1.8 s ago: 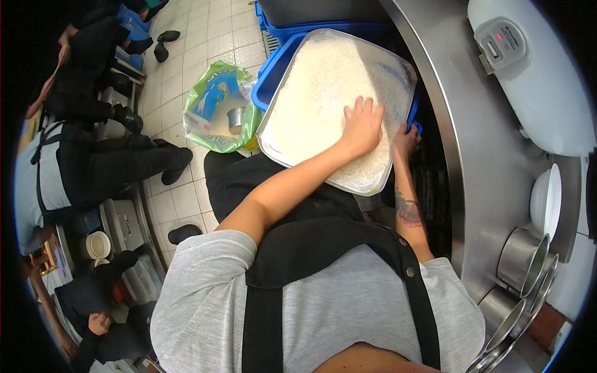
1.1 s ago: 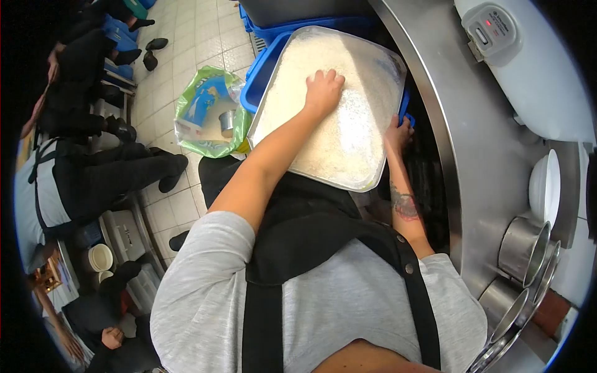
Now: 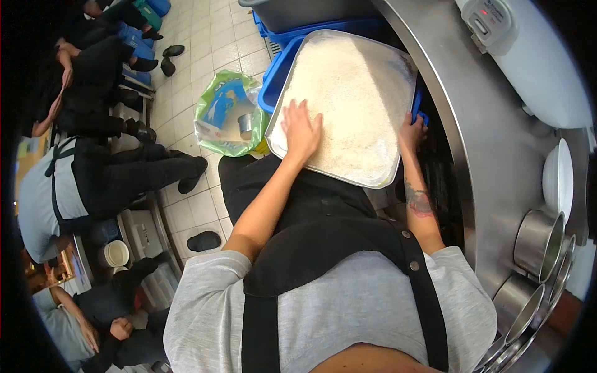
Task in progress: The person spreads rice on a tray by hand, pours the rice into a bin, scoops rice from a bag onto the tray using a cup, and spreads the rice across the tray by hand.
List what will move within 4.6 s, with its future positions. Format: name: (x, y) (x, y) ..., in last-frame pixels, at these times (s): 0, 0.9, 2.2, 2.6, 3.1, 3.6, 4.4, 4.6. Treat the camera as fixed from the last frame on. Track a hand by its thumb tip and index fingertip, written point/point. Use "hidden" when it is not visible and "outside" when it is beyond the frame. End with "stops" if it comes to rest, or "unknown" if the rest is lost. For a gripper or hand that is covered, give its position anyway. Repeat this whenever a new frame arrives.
left hand: (321, 118)/(303, 102) (347, 160)/(358, 133) (376, 154)/(384, 133) (356, 111)/(358, 95) (336, 89)/(348, 75) (357, 80)/(368, 55) (353, 132)/(351, 113) (348, 171)/(357, 142)

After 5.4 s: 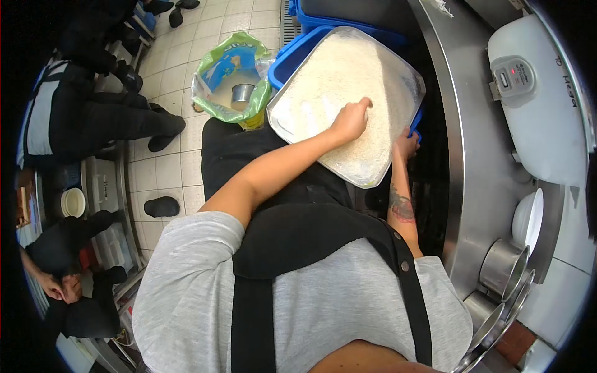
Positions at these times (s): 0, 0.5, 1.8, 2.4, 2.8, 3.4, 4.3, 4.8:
left hand: (363, 114)/(368, 105) (384, 69)/(383, 71) (370, 88)/(388, 85) (393, 143)/(405, 127) (376, 96)/(380, 87) (391, 91)/(400, 91) (370, 98)/(373, 83) (379, 87)/(387, 85)

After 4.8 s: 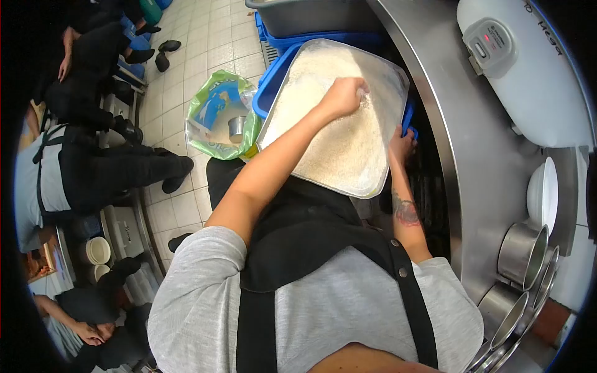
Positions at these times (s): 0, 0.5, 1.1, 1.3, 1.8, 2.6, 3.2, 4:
left hand: (356, 95)/(364, 91) (335, 108)/(327, 90) (346, 105)/(342, 91) (350, 150)/(357, 130) (341, 109)/(341, 92) (343, 96)/(356, 86) (369, 141)/(374, 120) (364, 89)/(379, 78)

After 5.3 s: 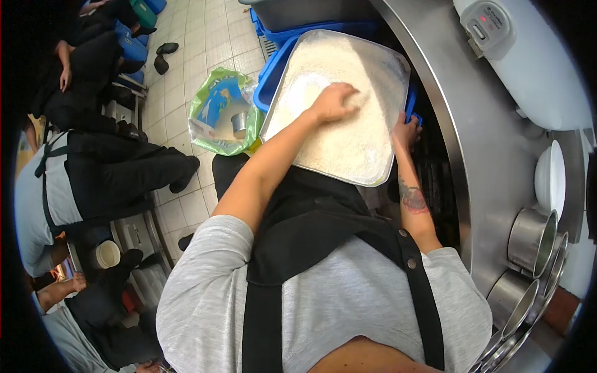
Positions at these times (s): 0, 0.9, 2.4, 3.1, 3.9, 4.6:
left hand: (356, 111)/(357, 91) (335, 116)/(337, 111) (347, 121)/(354, 115) (351, 90)/(337, 77) (346, 157)/(352, 130) (330, 68)/(351, 52)

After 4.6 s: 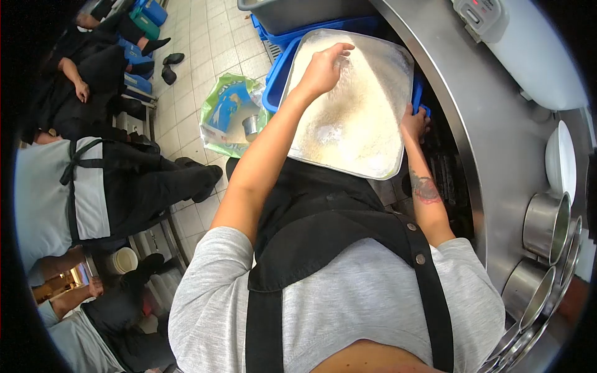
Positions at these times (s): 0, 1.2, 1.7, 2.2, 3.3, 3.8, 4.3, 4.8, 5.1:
left hand: (333, 65)/(351, 48) (348, 119)/(352, 114) (357, 65)/(372, 49) (360, 73)/(366, 55) (284, 92)/(285, 88) stops

